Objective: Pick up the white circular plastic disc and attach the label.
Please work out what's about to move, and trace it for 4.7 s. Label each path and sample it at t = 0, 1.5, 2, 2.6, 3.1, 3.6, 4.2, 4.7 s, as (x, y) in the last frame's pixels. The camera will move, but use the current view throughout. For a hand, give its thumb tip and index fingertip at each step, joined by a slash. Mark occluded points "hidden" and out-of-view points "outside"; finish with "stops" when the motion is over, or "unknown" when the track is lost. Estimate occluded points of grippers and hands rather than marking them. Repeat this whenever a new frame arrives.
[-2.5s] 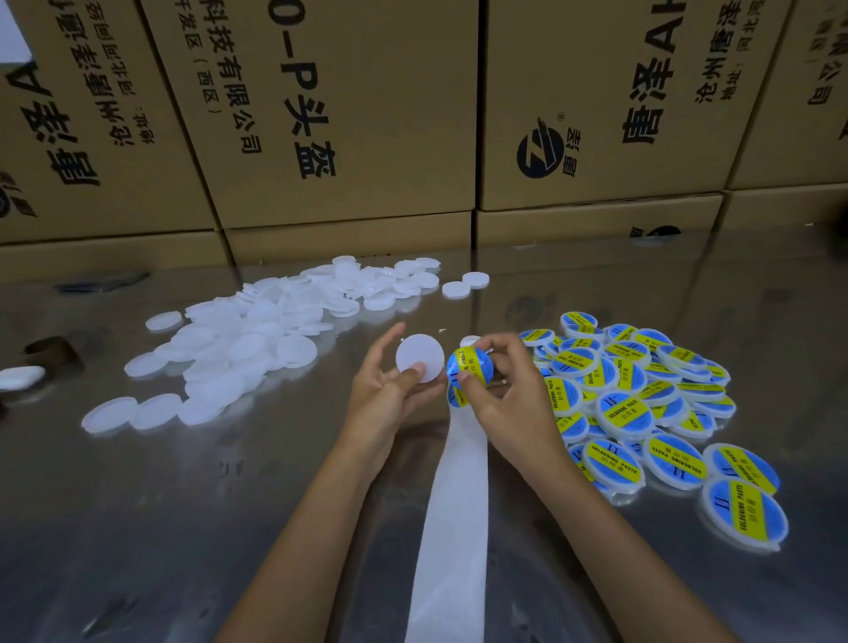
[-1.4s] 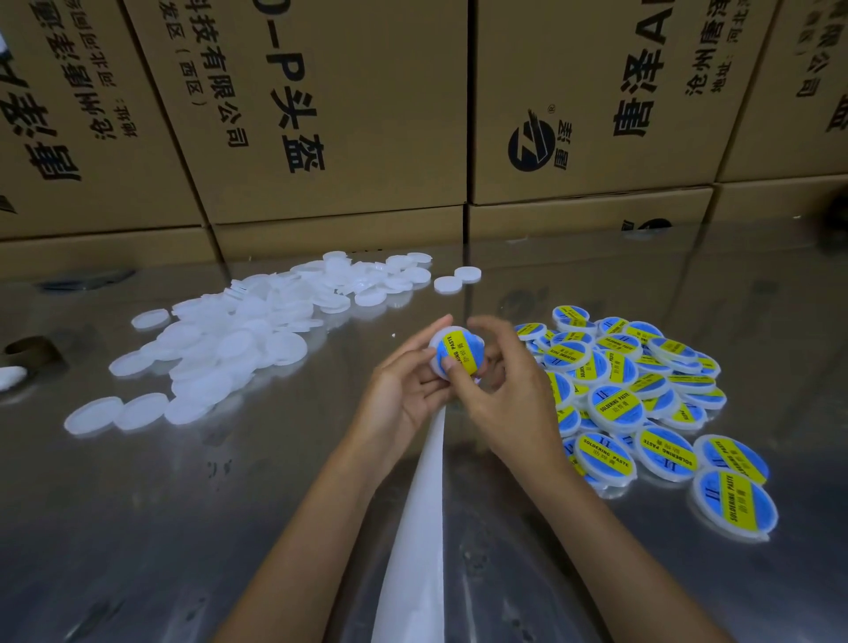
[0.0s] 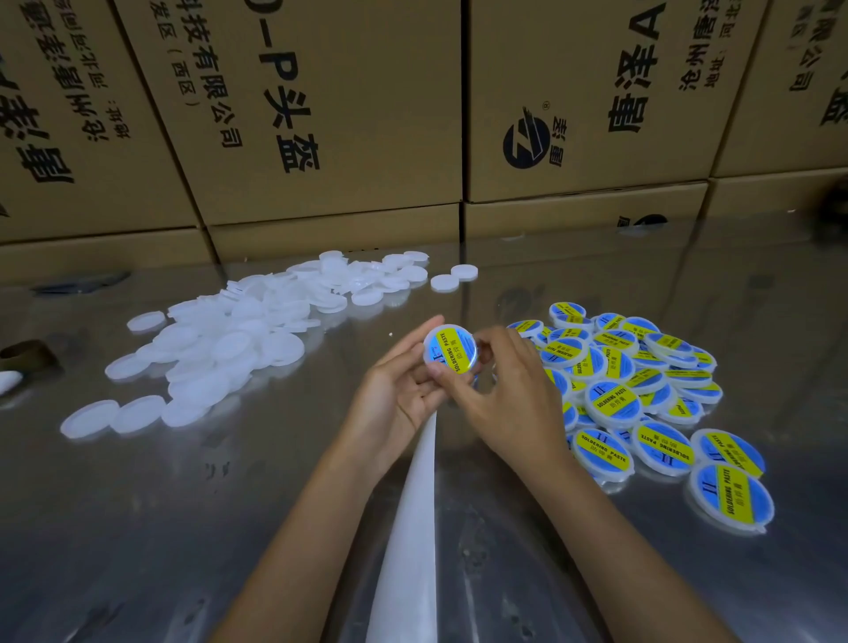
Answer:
white plastic disc: (450, 350) (455, 361) (437, 360) (514, 340) hidden hidden hidden hidden
white plastic disc: (280, 349) (280, 349) (280, 349) (280, 349) (280, 349) (284, 349) (329, 344) (375, 336)
label roll with trailing backing strip: (457, 355) (457, 355) (457, 355) (457, 355) (457, 355) (453, 357) (451, 354) (429, 352)
round blue and yellow label: (450, 350) (455, 361) (437, 360) (514, 339) hidden hidden hidden hidden
left hand: (427, 352)/(446, 325) (447, 368)/(454, 334) (421, 342)/(432, 333) (412, 351)/(410, 329) (383, 363)/(394, 349) (281, 338)/(252, 332) (330, 344)/(323, 351) (374, 333)/(389, 335)
right hand: (437, 360)/(468, 357) (473, 341)/(489, 370) (427, 380)/(447, 339) (503, 356)/(532, 326) (481, 370)/(477, 349) (444, 377)/(437, 377) (421, 364)/(437, 374) (428, 389)/(430, 391)

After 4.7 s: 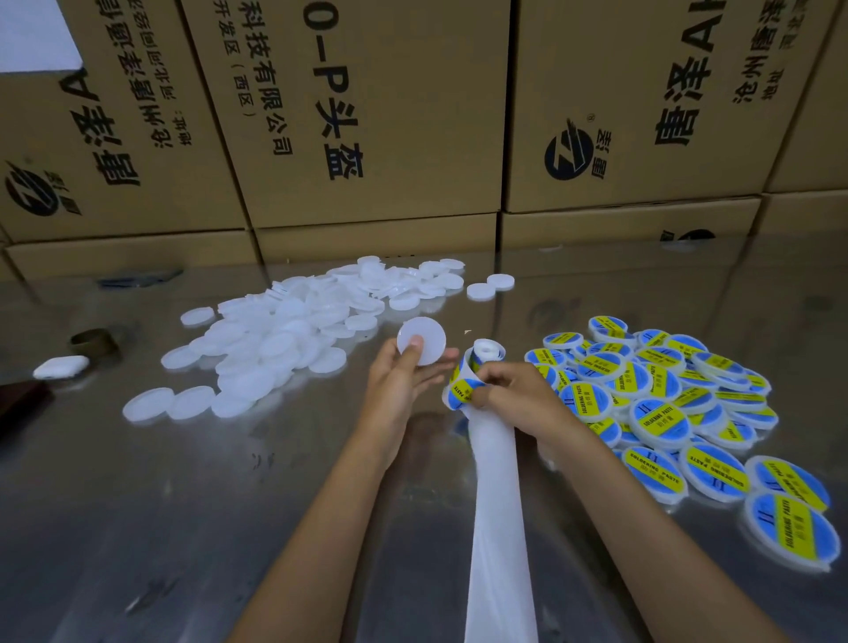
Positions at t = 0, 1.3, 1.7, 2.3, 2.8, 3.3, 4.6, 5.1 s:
white plastic disc: (421, 341) (423, 358) (452, 357) (464, 355) (465, 350) (475, 358) (459, 357) hidden
round blue and yellow label: (461, 390) (463, 354) (463, 356) (466, 355) (464, 351) (475, 361) (457, 359) hidden
left hand: (416, 338)/(431, 340) (425, 360)/(425, 333) (423, 345)/(448, 329) (440, 342)/(461, 320) (445, 339)/(464, 313) (444, 336)/(479, 322) (459, 375)/(460, 320) (392, 361)/(396, 340)
right hand: (466, 395)/(468, 398) (456, 361)/(470, 342) (457, 360)/(472, 341) (457, 359)/(473, 341) (465, 338)/(496, 361) (465, 340)/(508, 367) (467, 348)/(482, 364) (623, 345)/(634, 348)

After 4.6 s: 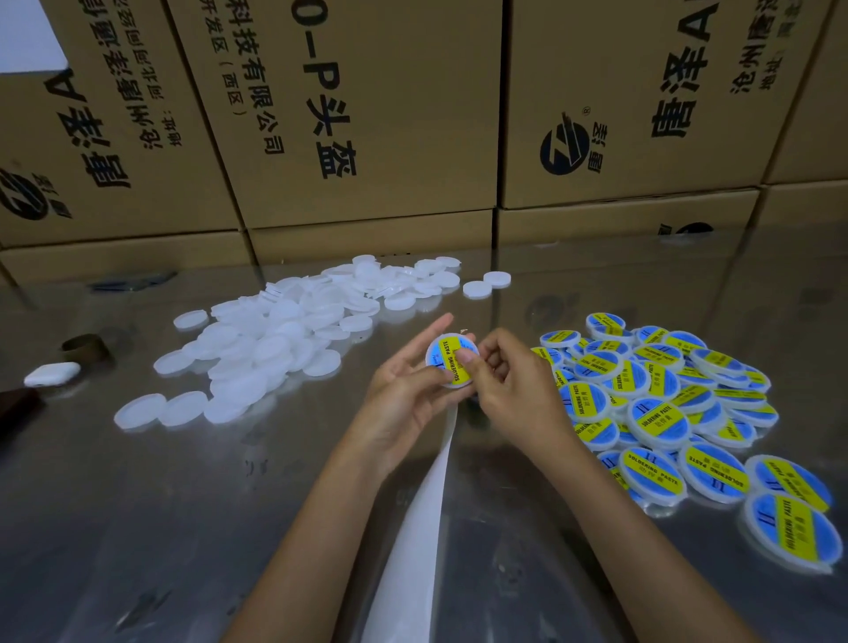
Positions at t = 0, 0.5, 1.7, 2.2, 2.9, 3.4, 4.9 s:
white plastic disc: (322, 363) (322, 363) (387, 371) (409, 377) (411, 357) (417, 359) (444, 353)
label roll with trailing backing strip: hidden (481, 368) (481, 368) (478, 353) (471, 355) (468, 353) hidden
round blue and yellow label: hidden hidden hidden (453, 394) (440, 400) (430, 408) (448, 352)
left hand: (454, 377)/(455, 321) (387, 363)/(390, 342) (365, 360)/(372, 351) (411, 378)/(404, 356) (413, 358)/(416, 336) (415, 360)/(427, 343) (427, 345)/(443, 318)
right hand: (461, 349)/(477, 366) (621, 344)/(632, 347) (495, 376)/(488, 352) (460, 395)/(449, 381) (449, 397)/(433, 372) (440, 404)/(430, 403) (447, 356)/(470, 356)

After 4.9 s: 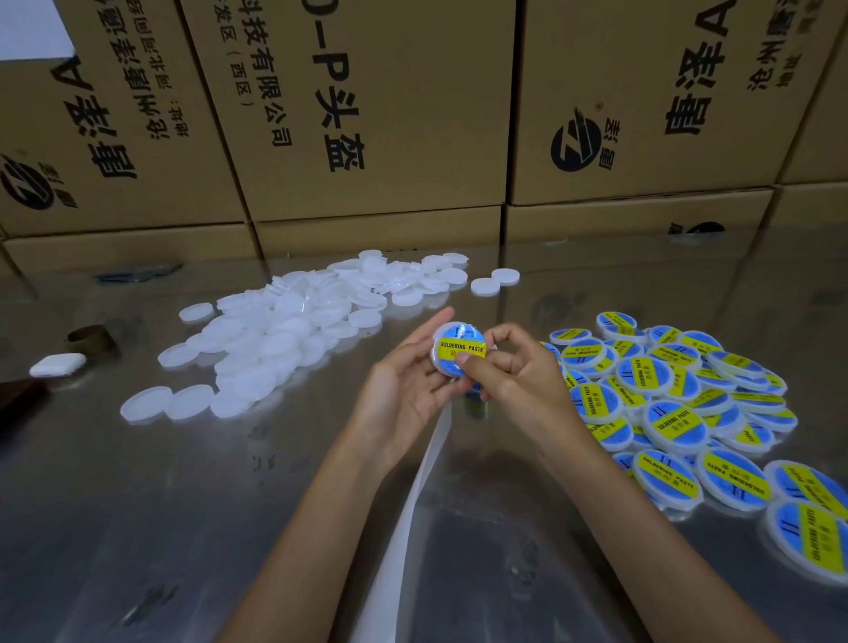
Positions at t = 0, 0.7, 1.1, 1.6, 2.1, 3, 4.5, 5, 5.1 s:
white plastic disc: (458, 350) (465, 351) (473, 354) (457, 364) (471, 364) (456, 359) hidden hidden hidden
white plastic disc: hidden hidden hidden hidden hidden hidden hidden (331, 334) (370, 331)
round blue and yellow label: (460, 349) (465, 351) (473, 354) (457, 364) (471, 364) (456, 359) hidden hidden hidden
left hand: (439, 341)/(454, 314) (449, 346)/(463, 316) (450, 345)/(476, 323) (448, 355)/(462, 337) (479, 385)/(479, 332) (441, 342)/(455, 319) (282, 352)/(280, 349) (336, 328)/(336, 336) (365, 334)/(369, 338)
right hand: (459, 354)/(483, 354) (458, 358)/(486, 358) (450, 354)/(513, 374) (455, 359)/(494, 378) (493, 340)/(509, 377) (437, 381)/(491, 373) (477, 377)/(476, 356) (483, 357)/(481, 353) (469, 356)/(473, 373)

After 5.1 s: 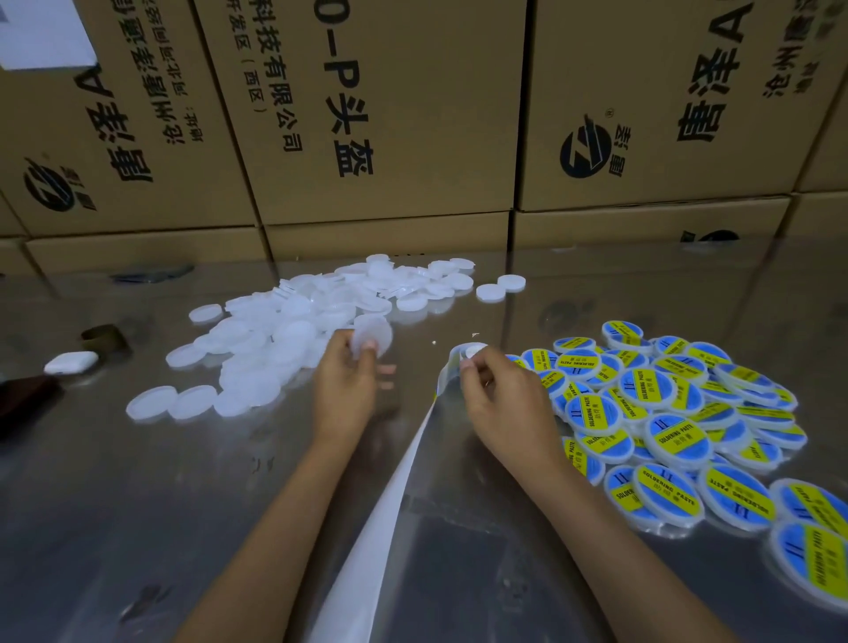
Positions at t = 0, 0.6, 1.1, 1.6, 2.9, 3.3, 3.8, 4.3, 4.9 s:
white plastic disc: (371, 337) (419, 363) (421, 356) (411, 362) (401, 362) (400, 357) (455, 365) (460, 366) (471, 376)
label roll with trailing backing strip: (473, 362) (477, 358) (474, 361) (471, 361) (462, 375) stops
round blue and yellow label: hidden (454, 406) (448, 413) (450, 409) (457, 378) (466, 362) (457, 362) (460, 364) (471, 376)
left hand: (366, 340)/(370, 343) (413, 364)/(421, 360) (416, 356)/(425, 350) (406, 359)/(422, 355) (397, 362)/(410, 356) (399, 357)/(395, 323) (436, 359)/(453, 329) (441, 360)/(457, 329) (446, 351)/(476, 341)
right hand: (469, 364)/(472, 381) (461, 402)/(453, 378) (461, 407)/(461, 381) (459, 398)/(449, 382) (457, 383)/(471, 370) (465, 366)/(484, 352) (452, 369)/(473, 351) (455, 368)/(478, 351) (447, 362)/(489, 361)

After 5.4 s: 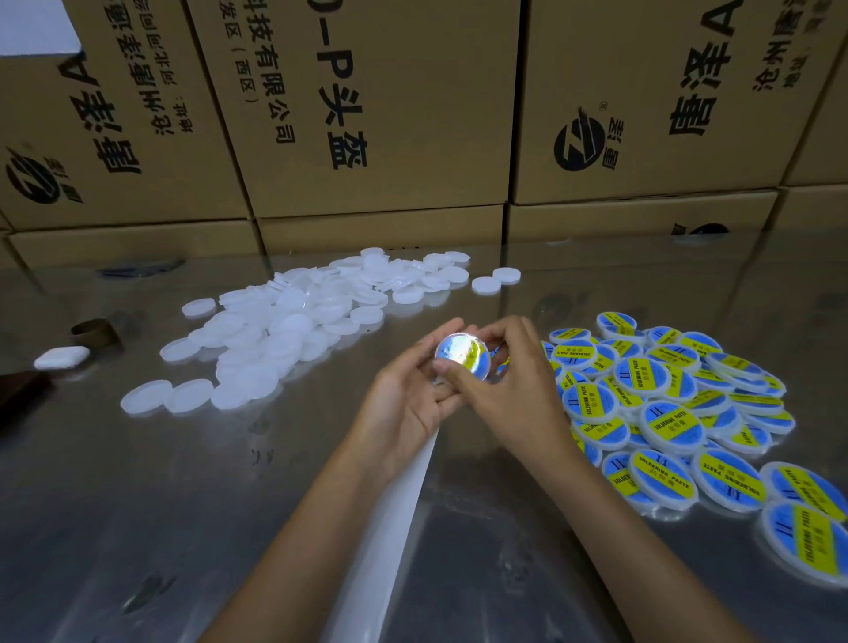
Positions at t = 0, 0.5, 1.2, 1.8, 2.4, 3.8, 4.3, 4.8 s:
white plastic disc: hidden hidden hidden hidden hidden (402, 344) (414, 330) (414, 336)
label roll with trailing backing strip: (467, 361) (467, 361) (467, 361) (467, 361) (467, 361) (472, 337) (463, 341) (460, 342)
left hand: (442, 339)/(465, 326) (432, 337)/(458, 325) (455, 381)/(467, 334) (428, 345)/(432, 321) (366, 360)/(382, 347) (392, 342)/(396, 339) (400, 329)/(409, 327) (403, 334)/(414, 338)
right hand: (439, 360)/(473, 350) (437, 367)/(467, 343) (476, 341)/(474, 348) (454, 357)/(476, 335) (513, 368)/(527, 337) (440, 359)/(454, 362) (459, 396)/(432, 380) (440, 393)/(448, 386)

